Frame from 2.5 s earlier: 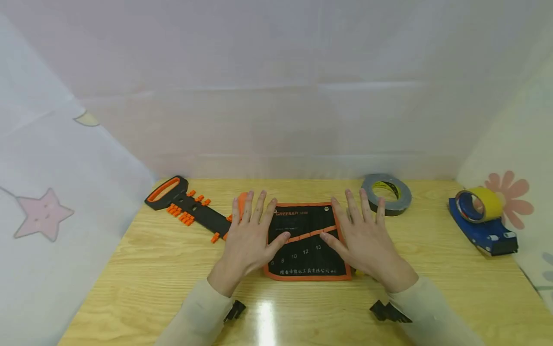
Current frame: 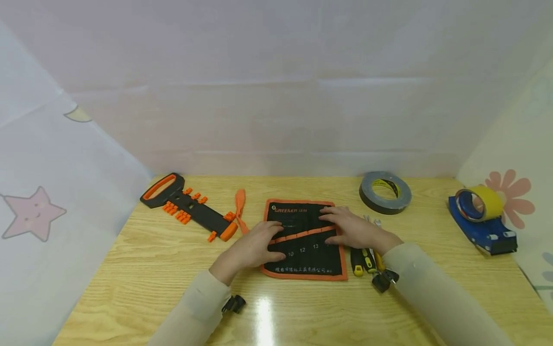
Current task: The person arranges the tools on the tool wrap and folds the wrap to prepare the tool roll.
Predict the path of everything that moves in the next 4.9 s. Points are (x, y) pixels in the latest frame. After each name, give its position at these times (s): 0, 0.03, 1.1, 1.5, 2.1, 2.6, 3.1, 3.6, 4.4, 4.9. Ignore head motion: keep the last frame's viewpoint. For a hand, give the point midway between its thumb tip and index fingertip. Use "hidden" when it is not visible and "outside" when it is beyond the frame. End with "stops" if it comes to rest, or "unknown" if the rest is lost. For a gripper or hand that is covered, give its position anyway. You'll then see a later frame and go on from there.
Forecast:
left hand: (277, 242) (277, 241) (280, 236) (274, 241) (272, 254) (273, 246) (275, 241) (276, 240) (276, 256) (274, 255)
right hand: (314, 230) (314, 230) (314, 241) (314, 227) (312, 230) (316, 238) (317, 247) (317, 251) (305, 237) (308, 244)

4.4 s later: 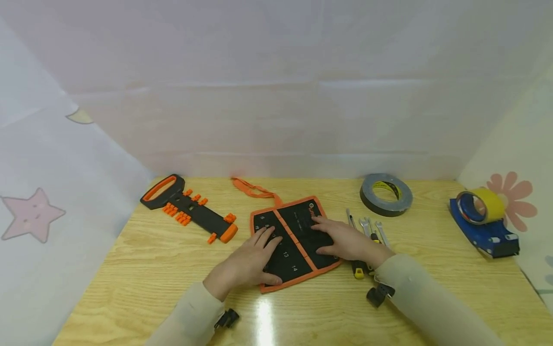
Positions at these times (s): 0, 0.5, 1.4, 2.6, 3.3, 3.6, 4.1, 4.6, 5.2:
large black and yellow flathead screwdriver: (357, 265) (357, 265) hidden (348, 250) (359, 244) (364, 239) (367, 236) (359, 252) (353, 261)
right hand: (306, 239) (309, 246) (319, 247) (344, 262) (355, 253) (363, 248) (373, 243) (368, 252) (359, 260)

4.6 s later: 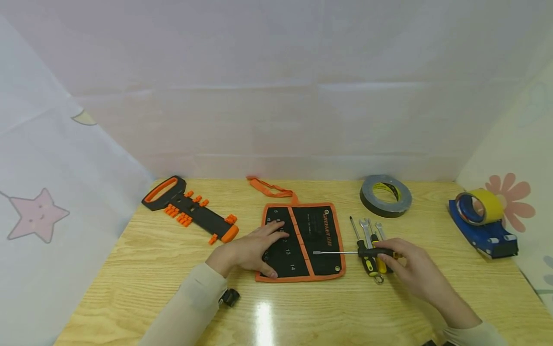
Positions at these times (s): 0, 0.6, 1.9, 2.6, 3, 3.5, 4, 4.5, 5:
large black and yellow flathead screwdriver: (359, 252) (353, 261) (330, 262) (321, 265) stops
right hand: (368, 252) (359, 261) (329, 262) (324, 264) (321, 262) (315, 263) (342, 250) (357, 254) (356, 259)

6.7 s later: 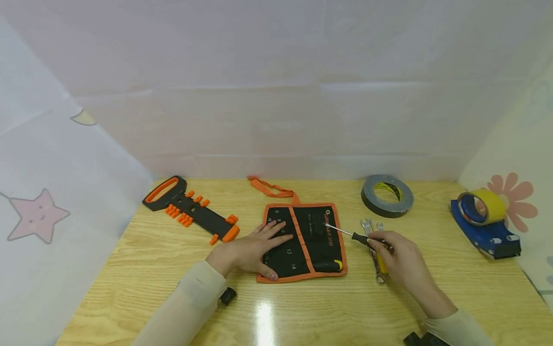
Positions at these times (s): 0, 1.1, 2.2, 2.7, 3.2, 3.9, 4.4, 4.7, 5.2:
small black and yellow screwdriver: (360, 238) (346, 249) (326, 247) (319, 249) stops
right hand: (362, 240) (349, 248) (325, 249) (323, 249) (320, 247) stops

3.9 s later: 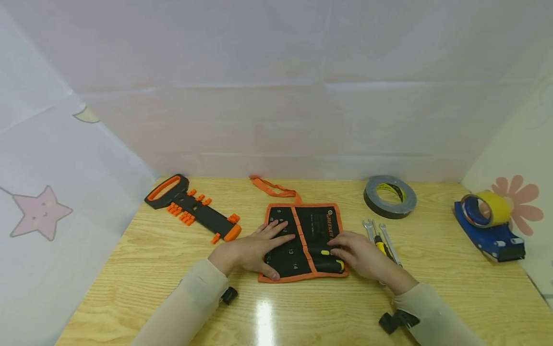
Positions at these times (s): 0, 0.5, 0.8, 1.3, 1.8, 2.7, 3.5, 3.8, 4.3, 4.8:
silver combination wrench: (372, 235) (372, 235) (372, 235) (372, 235) (372, 235) (376, 251) (374, 251) (376, 252) (378, 248) (374, 237)
right hand: (322, 249) (321, 248) (321, 248) (320, 246) (336, 246) (364, 251) (364, 251) (368, 252) (370, 247) (365, 235)

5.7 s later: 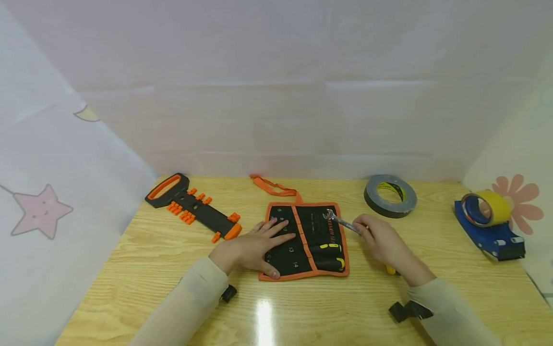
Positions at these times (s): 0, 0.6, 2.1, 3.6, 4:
silver combination wrench: (352, 227) (339, 235) (321, 238) stops
right hand: (347, 228) (333, 238) (320, 240) (326, 233) (335, 239)

